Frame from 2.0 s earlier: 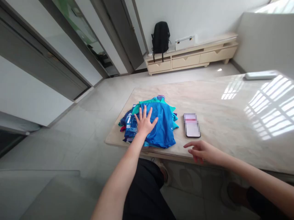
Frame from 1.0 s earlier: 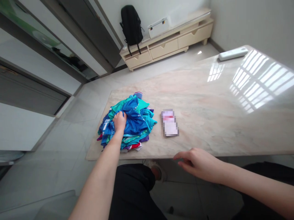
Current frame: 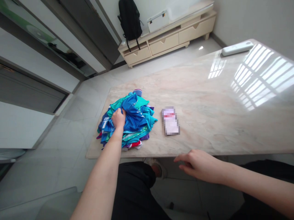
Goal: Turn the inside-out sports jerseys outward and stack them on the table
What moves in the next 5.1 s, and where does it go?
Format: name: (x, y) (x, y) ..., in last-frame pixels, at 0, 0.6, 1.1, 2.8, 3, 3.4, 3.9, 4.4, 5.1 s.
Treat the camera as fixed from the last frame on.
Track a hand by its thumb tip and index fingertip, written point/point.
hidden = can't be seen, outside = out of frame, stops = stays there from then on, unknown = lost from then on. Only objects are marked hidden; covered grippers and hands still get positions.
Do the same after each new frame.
royal blue sports jersey: (131, 115) (131, 114) (130, 114) (190, 185) (186, 173) (184, 168) (203, 160) (191, 165) (190, 168)
left hand: (122, 110)/(122, 112) (123, 110)/(122, 112) (124, 109)/(118, 103) (177, 159)/(184, 160) (181, 157)/(183, 151) (172, 148)/(172, 149) (183, 162)/(184, 161) (183, 154)/(185, 156) (188, 168)/(187, 166)
right hand: (182, 166)/(175, 163) (183, 168)/(175, 165) (183, 170)/(176, 166) (169, 160)/(168, 155) (171, 159)/(175, 162) (180, 144)/(180, 154) (217, 119)/(214, 132) (188, 140)/(193, 145) (192, 147)/(191, 148)

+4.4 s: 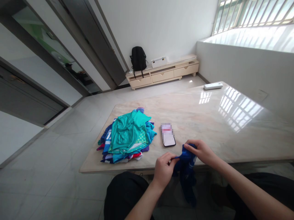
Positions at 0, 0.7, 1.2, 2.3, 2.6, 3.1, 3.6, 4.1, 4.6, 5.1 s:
royal blue sports jersey: (186, 170) (185, 173) (183, 178) (177, 168) (171, 166) (171, 168) (173, 167) (178, 174) (183, 175) (182, 176)
left hand: (179, 158)/(180, 161) (183, 169)/(182, 169) (180, 165)/(178, 166) (160, 159)/(161, 158) (151, 149)/(149, 150) (156, 153)/(154, 153) (152, 150)/(155, 150) (168, 157)/(172, 160) (178, 165)/(183, 168) (177, 164)/(179, 160)
right hand: (182, 145)/(186, 151) (185, 152)/(185, 154) (178, 166)/(184, 169) (192, 145)/(192, 147) (189, 153)/(191, 153) (188, 152)/(190, 153) (195, 154)/(189, 158) (180, 161)/(175, 160) (180, 158)/(178, 162) (179, 161)/(175, 156)

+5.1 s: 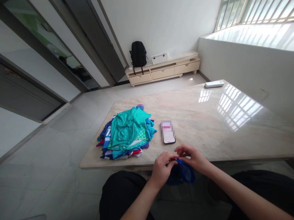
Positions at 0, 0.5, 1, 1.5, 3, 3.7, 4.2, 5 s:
royal blue sports jersey: (182, 172) (179, 170) (177, 167) (184, 175) outside outside (228, 195) (220, 138)
left hand: (177, 161)/(179, 157) (172, 156)/(174, 157) (170, 154)/(170, 155) (173, 165)/(174, 162) outside/(189, 219) (187, 209)/(185, 212) (188, 165)/(186, 167) (197, 118)/(200, 113)
right hand: (178, 158)/(175, 153) (177, 154)/(174, 154) (179, 155)/(178, 156) (184, 158)/(184, 158) (262, 216)/(253, 195) (272, 212)/(263, 193) (269, 154)/(264, 149) (231, 87)/(230, 86)

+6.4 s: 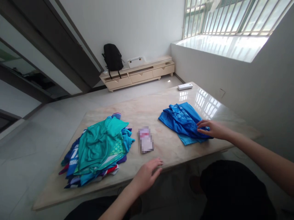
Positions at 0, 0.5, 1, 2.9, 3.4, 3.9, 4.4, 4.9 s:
teal green sports jersey: (101, 145) (101, 145) (101, 145) (138, 180) (147, 183) (159, 185) (158, 179) (163, 183)
left hand: (161, 170)/(166, 166) (121, 159)/(124, 156) (113, 153)/(110, 147) (151, 172)/(153, 163) (153, 193)/(157, 187) (144, 211)/(144, 194) (147, 200)/(145, 190) outside/(162, 212)
right hand: (198, 130)/(197, 130) (180, 129)/(181, 122) (180, 127)/(182, 119) outside unknown

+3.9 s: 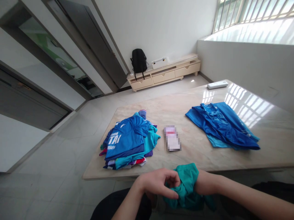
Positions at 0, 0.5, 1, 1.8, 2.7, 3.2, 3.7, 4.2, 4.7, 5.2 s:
teal green sports jersey: (186, 186) (185, 180) (191, 186) (197, 171) (197, 176) (188, 177) (187, 176) (190, 174) (190, 170) (189, 171)
left hand: (179, 206)/(176, 190) (182, 196)/(177, 186) outside/(194, 216) (191, 172)/(185, 158) (192, 168)/(187, 165) (180, 167)/(176, 169) (173, 163)/(165, 165) (172, 171)/(173, 167) (164, 167)/(160, 171) (161, 162)/(160, 163)
right hand: (186, 192)/(180, 190) (184, 176)/(177, 167) (189, 169)/(184, 168) (194, 149)/(189, 148) (190, 159)/(188, 159) (193, 170)/(198, 170) (202, 175)/(205, 176) (203, 158)/(204, 156) (208, 151)/(210, 152) (209, 152)/(215, 155)

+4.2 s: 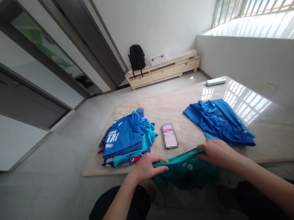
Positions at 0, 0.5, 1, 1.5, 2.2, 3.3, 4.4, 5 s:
teal green sports jersey: (187, 170) (186, 167) (185, 167) (187, 168) (189, 161) (195, 191) outside outside
left hand: (168, 169)/(169, 165) (159, 165)/(155, 168) (157, 160)/(156, 161) (158, 159)/(158, 160) (151, 156)/(156, 158) (159, 177)/(163, 175) (143, 214)/(147, 207) outside
right hand: (199, 155)/(200, 153) (204, 148)/(206, 149) (205, 149)/(211, 152) (205, 152)/(206, 154) (208, 139)/(210, 138) (224, 163)/(219, 158) outside/(239, 214) (242, 218)/(239, 207)

